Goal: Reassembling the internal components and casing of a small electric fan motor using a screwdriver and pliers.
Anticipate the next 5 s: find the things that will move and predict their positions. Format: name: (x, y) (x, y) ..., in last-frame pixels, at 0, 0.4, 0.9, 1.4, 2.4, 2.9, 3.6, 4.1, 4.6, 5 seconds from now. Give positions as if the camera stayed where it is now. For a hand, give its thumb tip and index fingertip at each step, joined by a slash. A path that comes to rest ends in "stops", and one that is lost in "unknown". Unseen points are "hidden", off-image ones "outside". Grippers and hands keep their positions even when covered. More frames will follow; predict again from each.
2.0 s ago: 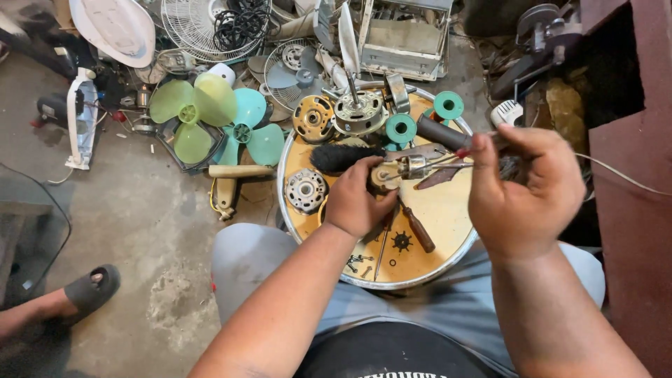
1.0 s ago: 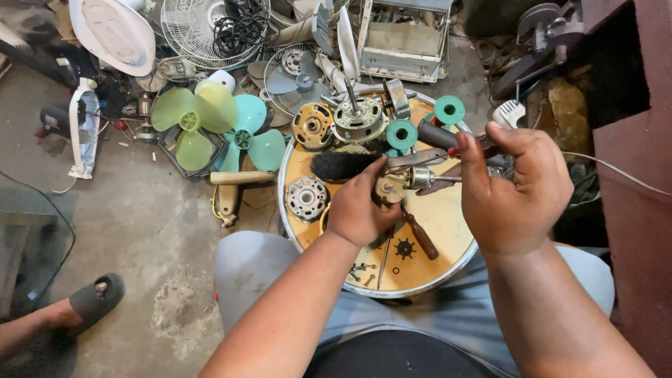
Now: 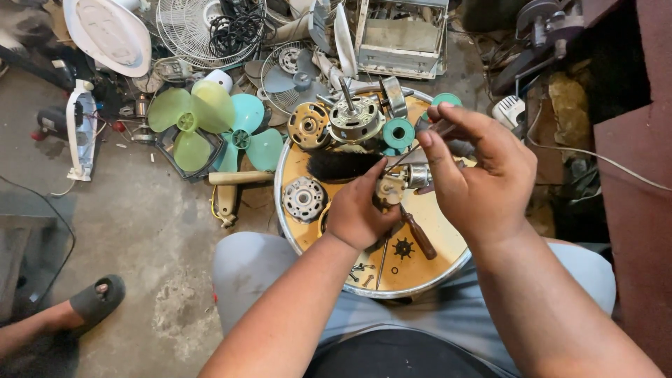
cream plastic gearbox housing: (390, 191) (391, 190) (391, 190) (389, 194) (382, 187) (375, 186) (377, 191) stops
long screwdriver with translucent handle: (422, 145) (414, 154) (408, 158) (425, 148) (447, 166) (445, 172) (457, 168) (452, 164) stops
left hand: (396, 208)/(386, 157) (399, 206)/(387, 158) (395, 208)/(382, 154) (394, 212)/(385, 158) (387, 204)/(377, 155) (374, 203)/(370, 155) (375, 201)/(375, 169) (381, 203)/(374, 170) (376, 205)/(373, 166) (374, 204)/(374, 173)
right hand: (424, 129)/(444, 109) (455, 123)/(443, 117) (464, 97)/(458, 141) (426, 130)/(456, 130) (460, 159)/(478, 153) (458, 170)/(464, 159) (475, 169)/(473, 154) (471, 161)/(470, 143) (465, 168)/(462, 158) (463, 170)/(460, 154)

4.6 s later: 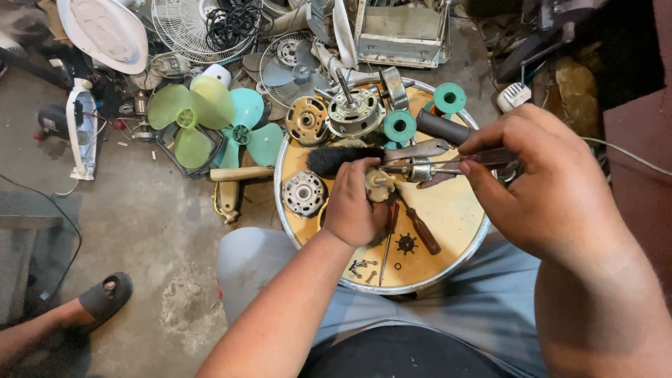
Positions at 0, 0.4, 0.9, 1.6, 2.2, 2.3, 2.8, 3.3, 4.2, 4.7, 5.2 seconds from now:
cream plastic gearbox housing: (379, 186) (380, 187) (380, 186) (380, 186) (379, 187) (380, 189) (393, 195) (394, 196) (399, 190) (398, 190) (383, 181)
long screwdriver with translucent handle: (454, 161) (454, 162) (451, 171) (450, 172) (425, 180) (422, 186) (394, 171) (395, 170) (419, 193) (421, 190) (410, 184)
left hand: (380, 200)/(376, 160) (378, 199)/(377, 167) (377, 200)/(376, 165) (379, 199)/(373, 165) (372, 201)/(371, 171) (372, 200)/(376, 175) (377, 206)/(394, 173) (379, 205)/(397, 178) (385, 205)/(386, 186) (395, 207)/(382, 187) (394, 196)/(374, 164)
right hand: (472, 162)/(469, 152) (470, 164)/(466, 147) (469, 171)/(466, 154) (472, 179)/(456, 166) (447, 196)/(454, 186) (438, 200)/(446, 193) (406, 180)/(406, 178) (409, 186)/(407, 189) (434, 192)/(437, 190) (431, 193)/(435, 188) (417, 196)/(420, 189)

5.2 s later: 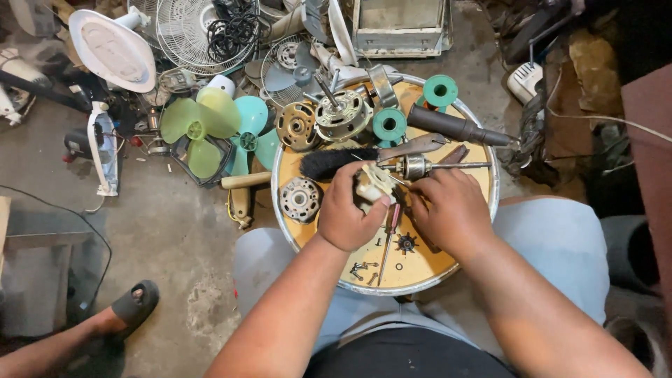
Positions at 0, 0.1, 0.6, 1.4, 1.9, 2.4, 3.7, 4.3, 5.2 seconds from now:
cream plastic gearbox housing: (374, 184) (370, 180) (343, 167) (326, 168) (326, 169) (325, 167) stops
long screwdriver with translucent handle: (405, 184) (405, 183) (429, 177) (429, 183) (430, 185) (428, 191) (419, 192) (420, 186) (416, 191)
left hand: (385, 199)/(363, 167) (375, 194)/(356, 164) (344, 183)/(332, 151) (324, 175)/(305, 156) (322, 174)/(324, 151) (320, 173)/(303, 160) (332, 165)/(332, 156) stops
right hand: (413, 196)/(416, 188) (416, 197)/(418, 187) (446, 191)/(442, 175) (457, 186)/(459, 181) (455, 189)/(459, 183) (451, 199)/(457, 194) (441, 205)/(437, 190) (453, 196)/(435, 182) (451, 205)/(427, 191)

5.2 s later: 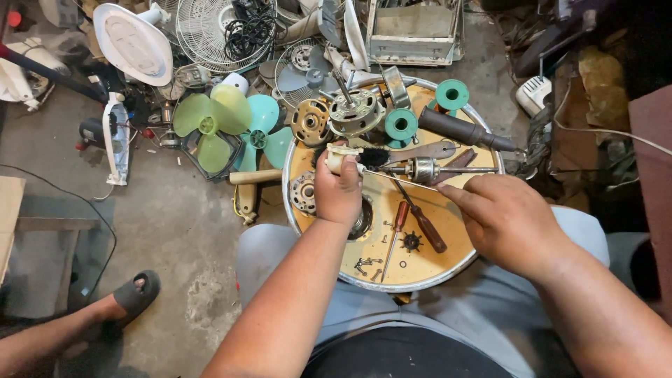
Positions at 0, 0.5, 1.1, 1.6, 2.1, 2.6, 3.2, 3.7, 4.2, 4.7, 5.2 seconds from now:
long screwdriver with translucent handle: (428, 188) (430, 191) (434, 205) (435, 189) (432, 185) (438, 192) (440, 192) (442, 192) (440, 187) stops
right hand: (462, 203)/(439, 188) (466, 213)/(443, 195) (457, 227)/(440, 218) (454, 200)/(447, 189) (458, 196)/(441, 178) (463, 213)/(451, 206) (458, 200)/(456, 204) (456, 202)/(464, 200) (459, 198)/(460, 192) (458, 197)/(454, 185) (456, 195)/(451, 191)

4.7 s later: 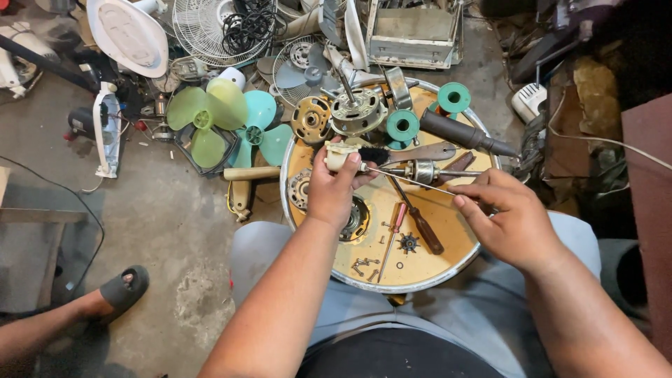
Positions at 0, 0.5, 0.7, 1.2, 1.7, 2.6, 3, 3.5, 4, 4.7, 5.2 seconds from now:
cream plastic gearbox housing: (342, 158) (342, 157) (342, 157) (344, 160) (363, 167) (372, 169) (371, 168) (356, 166) (361, 165) stops
long screwdriver with translucent handle: (439, 189) (435, 191) (436, 192) (432, 204) (413, 198) (416, 206) (420, 205) (426, 212) (416, 207) (405, 203) (411, 205)
left hand: (355, 156)/(342, 141) (354, 157)/(336, 140) (354, 157)/(334, 139) (355, 157)/(340, 143) (385, 169)/(362, 151) (398, 178)/(371, 157) (393, 175)/(368, 156) (364, 163)/(358, 151) (373, 167)/(364, 148) stops
right hand: (456, 201)/(453, 189) (454, 199)/(449, 195) (449, 199)/(446, 192) (440, 210)/(440, 201) (396, 192)/(393, 180) (399, 192)/(397, 185) (404, 189)/(398, 183) (443, 195)/(436, 187) (423, 192)/(430, 186) (416, 188)/(423, 190) (423, 195)/(416, 190)

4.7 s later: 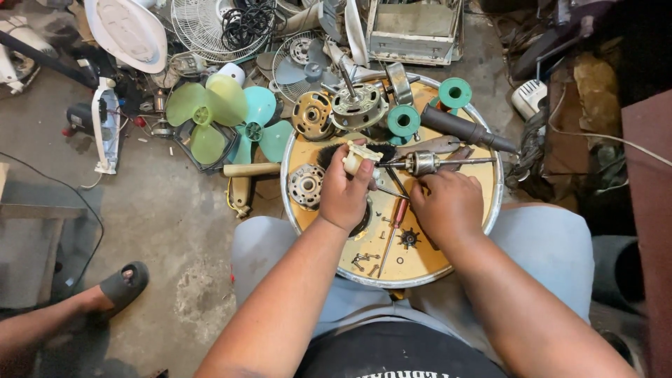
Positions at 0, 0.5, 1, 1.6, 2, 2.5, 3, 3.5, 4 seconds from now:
cream plastic gearbox housing: (361, 160) (364, 160) (377, 168) (343, 166) (346, 168) (359, 159) (371, 161) (383, 167) (385, 170)
long screwdriver with translucent handle: (404, 197) (410, 199) (415, 200) (413, 199) (386, 189) (447, 205) hidden hidden hidden
left hand: (367, 160)/(364, 144) (371, 162)/(367, 145) (388, 180)/(368, 149) (355, 171)/(333, 149) (360, 174)/(339, 152) (372, 168)/(348, 145) (366, 166)/(367, 142) (382, 175)/(382, 156) (383, 173)/(386, 155)
right hand: (416, 182)/(423, 184) (423, 188)/(416, 183) (429, 179)/(426, 173) (427, 186)/(426, 181) (390, 184)/(390, 177) (393, 192)/(394, 188) (409, 180)/(407, 166) (407, 184)/(402, 172) (403, 187)/(401, 174)

